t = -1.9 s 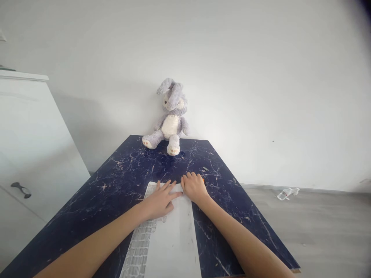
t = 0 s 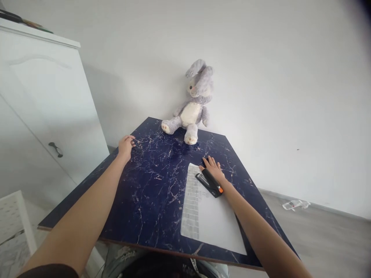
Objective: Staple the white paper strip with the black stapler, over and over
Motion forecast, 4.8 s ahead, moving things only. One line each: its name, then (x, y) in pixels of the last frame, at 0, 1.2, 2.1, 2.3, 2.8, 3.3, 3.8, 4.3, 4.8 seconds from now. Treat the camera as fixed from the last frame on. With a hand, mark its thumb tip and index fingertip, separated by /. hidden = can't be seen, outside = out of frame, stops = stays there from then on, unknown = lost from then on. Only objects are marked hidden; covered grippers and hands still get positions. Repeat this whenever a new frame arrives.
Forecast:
black stapler: (210, 183) (178, 175) (189, 174) (192, 172) (192, 173) (188, 165) (191, 160) (193, 168) (193, 171)
white paper with gray pattern: (209, 207) (176, 197) (189, 200) stops
left hand: (132, 137)/(134, 138) (143, 137)/(143, 138) (182, 179)/(185, 170) (182, 179)/(186, 168) (182, 180)/(186, 165) (174, 150)/(178, 156) (174, 153)/(175, 153) (188, 168)/(185, 174) (174, 155)/(173, 160)
right hand: (200, 166)/(203, 158) (177, 173)/(170, 162) (193, 176)/(191, 173) (198, 175)/(193, 168) (206, 175)/(197, 167) (196, 169)/(188, 161) (196, 166)/(192, 160) (195, 169)/(193, 159) (203, 164)/(202, 163)

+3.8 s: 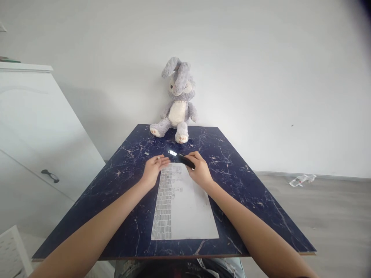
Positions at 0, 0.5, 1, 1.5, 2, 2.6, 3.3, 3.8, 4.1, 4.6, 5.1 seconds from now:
black stapler: (184, 160) (186, 167) (186, 170) (186, 170) (186, 170) (183, 168) (183, 170) (183, 170) (183, 170) (184, 172) (186, 167)
small strip of staples: (158, 160) hidden hidden hidden (156, 155) (163, 161) (165, 167) (165, 169) hidden hidden hidden
left hand: (163, 157)/(165, 156) (178, 169)/(177, 175) (163, 159)/(164, 164) (143, 158)/(148, 154) (157, 156)/(159, 154) (168, 163)/(170, 162) (173, 170)/(173, 167) (172, 171)/(173, 170) (171, 172)/(172, 171) (169, 174)/(170, 170) (176, 169)/(176, 165)
right hand: (188, 165)/(182, 160) (184, 168)/(181, 159) (192, 162)/(191, 161) (218, 155)/(218, 157) (202, 154)/(200, 156) (184, 174)/(183, 168) (184, 176)/(183, 171) (184, 177)/(183, 171) (184, 177)/(183, 171) (183, 178)/(182, 173) (185, 170)/(186, 166)

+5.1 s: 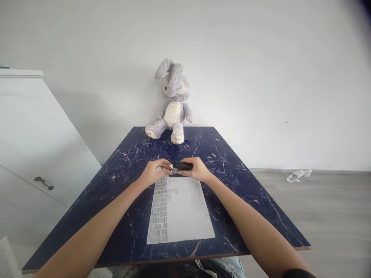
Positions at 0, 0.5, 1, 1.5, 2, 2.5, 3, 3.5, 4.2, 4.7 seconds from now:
black stapler: (181, 168) (203, 159) (198, 164) (192, 164) (190, 165) (189, 166) (198, 166) (195, 166) (170, 177) (204, 170)
white paper with gray pattern: (179, 203) (168, 213) (169, 212) (169, 214) (171, 215) (172, 214) (173, 215) (173, 214) (175, 212) (203, 194)
left hand: (171, 170)/(172, 166) (172, 186)/(183, 171) (172, 186)/(183, 172) (177, 188)/(188, 174) (179, 188)/(191, 175) (179, 188)/(191, 175) (179, 188)/(191, 178) (179, 187)/(190, 176) (152, 159)/(157, 161) (155, 160)/(160, 163)
right hand: (180, 171)/(181, 167) (201, 162)/(203, 160) (196, 169)/(194, 165) (188, 158)/(191, 166) (189, 158)/(192, 168) (189, 159)/(192, 167) (186, 162)/(190, 167) (190, 170)/(192, 166) (172, 183)/(172, 177) (206, 160)/(203, 165)

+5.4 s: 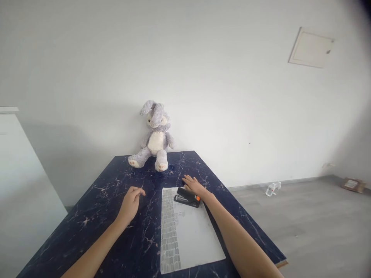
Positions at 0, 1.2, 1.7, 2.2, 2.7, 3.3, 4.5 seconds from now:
black stapler: (188, 198) (205, 194) (211, 192) (212, 196) (203, 197) (115, 213) (150, 214)
white paper with gray pattern: (187, 227) (202, 216) (212, 214) (214, 216) (206, 221) (104, 244) (149, 249)
left hand: (138, 192)/(144, 195) (141, 194)/(144, 197) (143, 195)/(145, 198) (140, 198)/(146, 202) (127, 192)/(134, 190) (95, 197)/(99, 195) (102, 200)/(107, 198)
right hand: (184, 185)/(181, 178) (203, 187)/(196, 179) (206, 182)/(200, 180) (203, 186)/(197, 185) (195, 191)/(190, 189) (113, 206)/(105, 201) (154, 222)/(149, 212)

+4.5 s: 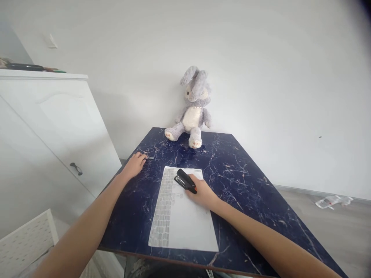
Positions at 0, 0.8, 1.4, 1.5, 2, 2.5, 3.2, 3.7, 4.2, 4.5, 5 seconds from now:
black stapler: (185, 181) (217, 169) (215, 172) (215, 172) (215, 167) (199, 176) (198, 181) (197, 174) (200, 170) (196, 181) (198, 182)
white paper with gray pattern: (183, 208) (182, 211) (181, 212) (181, 213) (184, 210) (191, 199) stops
small strip of staples: hidden hidden hidden hidden hidden hidden hidden hidden (165, 159) (181, 170) (177, 165)
left hand: (146, 159)/(149, 159) (189, 178)/(198, 172) (189, 177)/(198, 174) (189, 177)/(198, 175) (192, 186)/(193, 177) (193, 195)/(192, 175) (185, 193)/(190, 171) (179, 158)/(184, 165) (172, 157)/(172, 156) (188, 165)/(189, 163) (176, 159)/(174, 162)
right hand: (188, 189)/(185, 179) (221, 172)/(217, 166) (218, 177)/(212, 171) (216, 176)/(212, 171) (213, 167)/(212, 159) (196, 179)/(194, 169) (211, 184)/(199, 176) (203, 177)/(194, 169) (203, 175)/(199, 168) (197, 182)/(196, 170) (211, 168)/(207, 167)

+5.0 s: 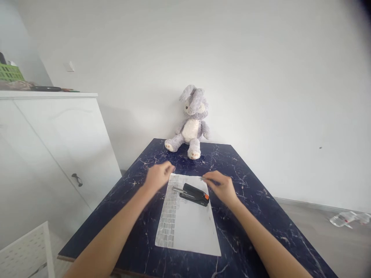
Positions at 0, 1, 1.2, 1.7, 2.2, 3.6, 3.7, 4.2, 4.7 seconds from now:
black stapler: (195, 195) (195, 195) (195, 195) (195, 195) (195, 195) (191, 191) (190, 191) (215, 181) (213, 182)
white paper with gray pattern: (188, 212) (188, 212) (188, 212) (188, 212) (188, 212) (188, 212) (188, 212) (173, 227) (171, 231)
small strip of staples: (173, 176) (167, 167) (170, 176) (174, 181) (176, 186) hidden hidden hidden hidden
left hand: (173, 170)/(171, 173) (170, 170)/(171, 167) (178, 179)/(177, 178) (180, 185)/(181, 182) (181, 190)/(182, 189) (181, 187)/(183, 186) (182, 182)/(183, 182) (181, 195)/(189, 183) (184, 198)/(197, 190)
right hand: (207, 179)/(203, 179) (233, 174)/(229, 172) (228, 175)/(224, 174) (224, 177)/(218, 176) (224, 179)/(215, 178) (189, 195)/(188, 190) (189, 195)/(189, 190) (216, 183)/(213, 178) (214, 184)/(210, 177)

